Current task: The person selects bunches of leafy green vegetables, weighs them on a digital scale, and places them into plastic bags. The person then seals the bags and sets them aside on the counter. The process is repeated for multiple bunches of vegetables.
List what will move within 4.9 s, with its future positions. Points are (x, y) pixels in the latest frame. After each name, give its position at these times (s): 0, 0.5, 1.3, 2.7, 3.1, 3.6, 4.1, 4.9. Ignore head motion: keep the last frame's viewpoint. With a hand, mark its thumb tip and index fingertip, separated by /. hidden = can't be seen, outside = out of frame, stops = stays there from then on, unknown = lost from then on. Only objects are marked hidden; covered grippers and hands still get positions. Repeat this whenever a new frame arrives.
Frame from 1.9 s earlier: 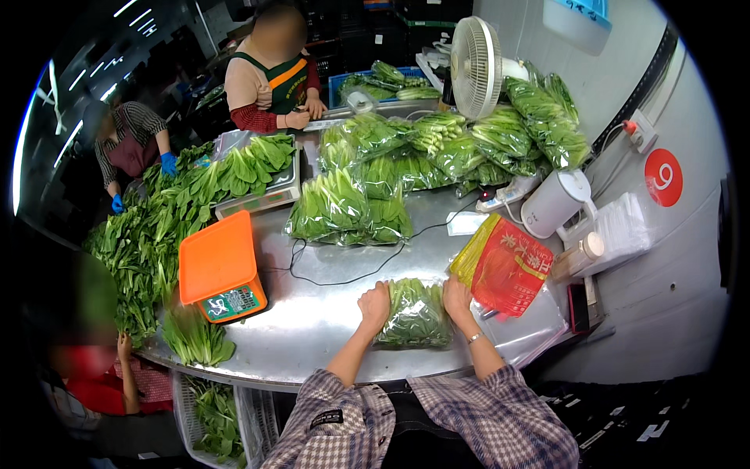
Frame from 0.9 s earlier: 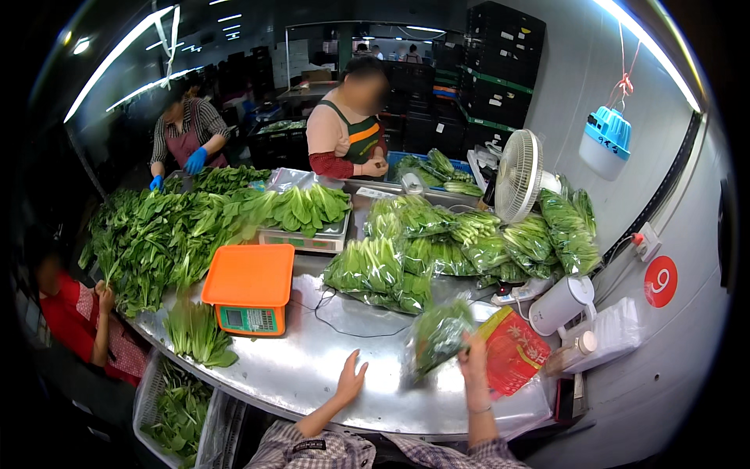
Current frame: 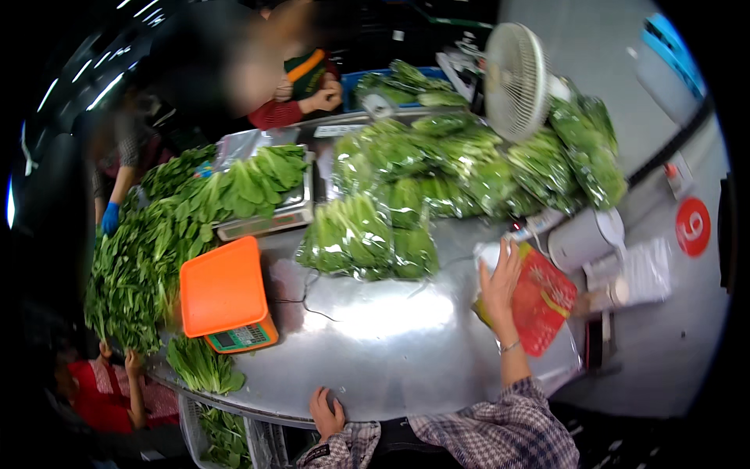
red and yellow rice bag: (534, 298) (530, 299) (393, 361) stops
bunch of leafy greens: (204, 365) (204, 365) (200, 359) (202, 353) (199, 355) (161, 349) (219, 277) (193, 290)
left hand: (336, 401)/(326, 390) (330, 392)/(320, 382) (206, 370)/(184, 382) (226, 368)/(192, 345) (203, 359)/(193, 349) (184, 364)/(179, 350) (227, 277)/(207, 280) unknown
right hand: (481, 258)/(500, 237) (485, 307)/(487, 286) (287, 387)/(286, 374) (210, 368)/(226, 363) (210, 365)/(230, 351) (179, 369)/(194, 340) (237, 280)/(270, 273) (282, 298)/(295, 294)

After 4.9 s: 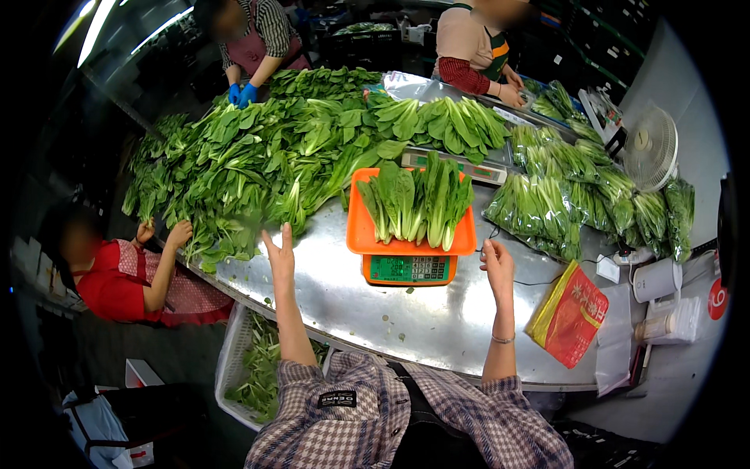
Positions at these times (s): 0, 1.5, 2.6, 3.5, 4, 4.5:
bunch of leafy greens: (415, 204) (415, 204) (416, 200) (426, 191) (425, 219) (500, 241)
single bok choy stalk: hidden (462, 202) (293, 276) stops
right hand: (487, 243)/(485, 244) (454, 256)/(467, 237) (435, 202)/(450, 189) (426, 208)/(439, 190) (420, 251)/(429, 225) (481, 273)/(502, 252)

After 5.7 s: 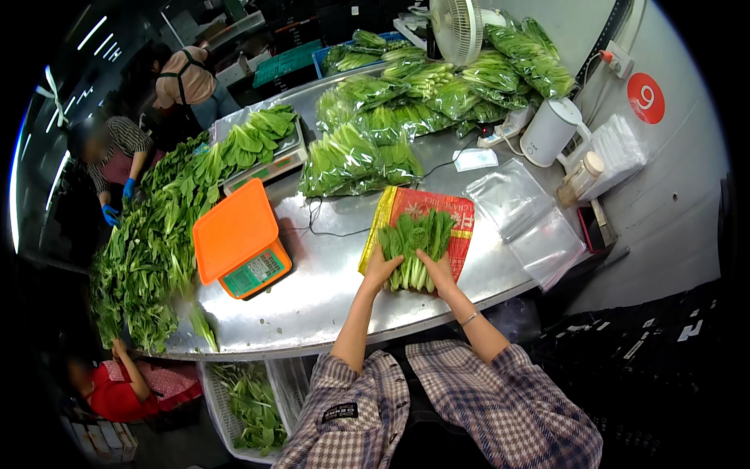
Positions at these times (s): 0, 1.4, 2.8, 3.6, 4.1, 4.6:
red and yellow rice bag: (422, 229) (422, 229) (422, 229) (388, 243) (375, 248) (374, 249)
bunch of leafy greens: (416, 249) (401, 249) (388, 272) (390, 261) (369, 249) (365, 249)
left hand: (402, 258)/(389, 239) (418, 260)/(366, 240) (393, 261)/(371, 231) (399, 274)/(359, 240) (374, 264)/(356, 241) (361, 267)/(351, 240)
right hand: (419, 252)/(430, 241) (415, 249)/(408, 262) (352, 246)/(345, 244) (424, 281)/(416, 277) (375, 256)/(361, 255) (355, 256)/(348, 252)

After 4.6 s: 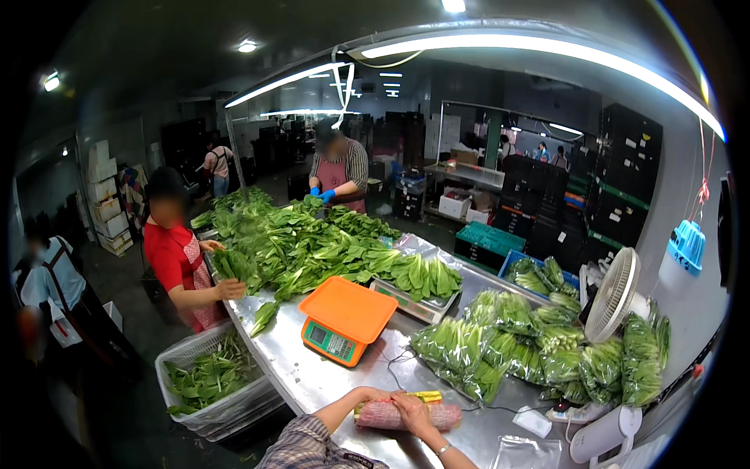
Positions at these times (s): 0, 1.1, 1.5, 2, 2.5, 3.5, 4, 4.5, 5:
red and yellow rice bag: (409, 414) (402, 420) (401, 429) (402, 435) (396, 442) outside outside outside outside
bunch of leafy greens: (404, 408) (391, 407) (397, 422) (396, 411) (394, 401) hidden hidden hidden hidden
left hand: (389, 414)/(404, 395) (391, 404)/(384, 401) (379, 438)/(381, 415) (379, 437)/(384, 418) (392, 438)/(378, 425) outside outside outside outside
right hand: (395, 404)/(394, 397) (392, 419)/(395, 413) (388, 425)/(391, 420) (366, 444)/(382, 403) (392, 410)/(409, 394) unknown

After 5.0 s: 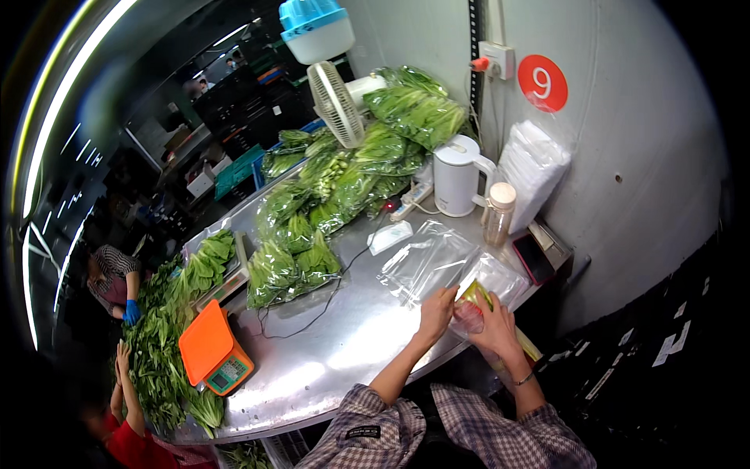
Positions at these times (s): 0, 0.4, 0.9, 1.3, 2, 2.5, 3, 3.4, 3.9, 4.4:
red and yellow rice bag: (486, 328) (465, 341) (361, 315) (347, 357) (342, 346) (343, 353) (344, 350) (341, 347) (359, 342) (374, 321)
clear plastic bag: (478, 293) (434, 281) (344, 288) (304, 320) (328, 334) (319, 344) (315, 341) (324, 346) (347, 350) (357, 328)
left hand: (454, 299)/(457, 290) (444, 308)/(449, 293) (376, 313)/(374, 305) (329, 326)/(318, 319) (368, 365)/(371, 365) (355, 382)/(336, 376) (348, 364)/(336, 344) (363, 352)/(349, 335) (363, 333)/(363, 322) (343, 356)/(299, 317)
right hand: (474, 334)/(484, 290) (439, 323)/(453, 280) (348, 335)/(343, 294) (325, 352)/(310, 319) (323, 344)/(308, 307) (320, 354)/(302, 326) (320, 350)/(311, 318) (318, 349)/(308, 321) (327, 348)/(322, 343) (345, 335)/(348, 335)

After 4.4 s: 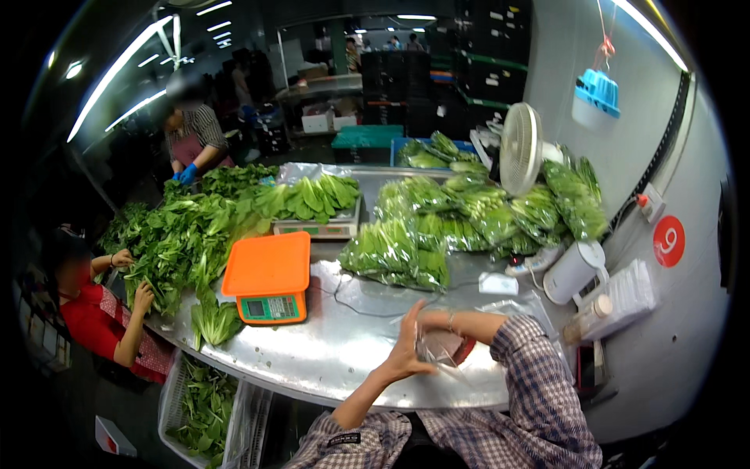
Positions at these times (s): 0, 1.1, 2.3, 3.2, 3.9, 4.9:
red and yellow rice bag: (446, 345) (437, 317) (539, 271) (528, 335) stops
bunch of leafy greens: (441, 349) (429, 313) (426, 337) (421, 343) (403, 347) (374, 321)
clear plastic bag: (445, 345) (432, 319) (427, 338) (424, 338) (403, 333) (383, 348)
left hand: (441, 364)/(422, 308) (410, 335)/(403, 311) (398, 346)/(390, 328) (364, 334)/(366, 336) (353, 324)/(358, 327) (365, 397)/(362, 396)
right hand: (415, 343)/(413, 343) (432, 327)/(430, 324) (541, 323)/(540, 314) (476, 314)/(476, 317) (447, 293)/(442, 299) (439, 369)/(440, 363)

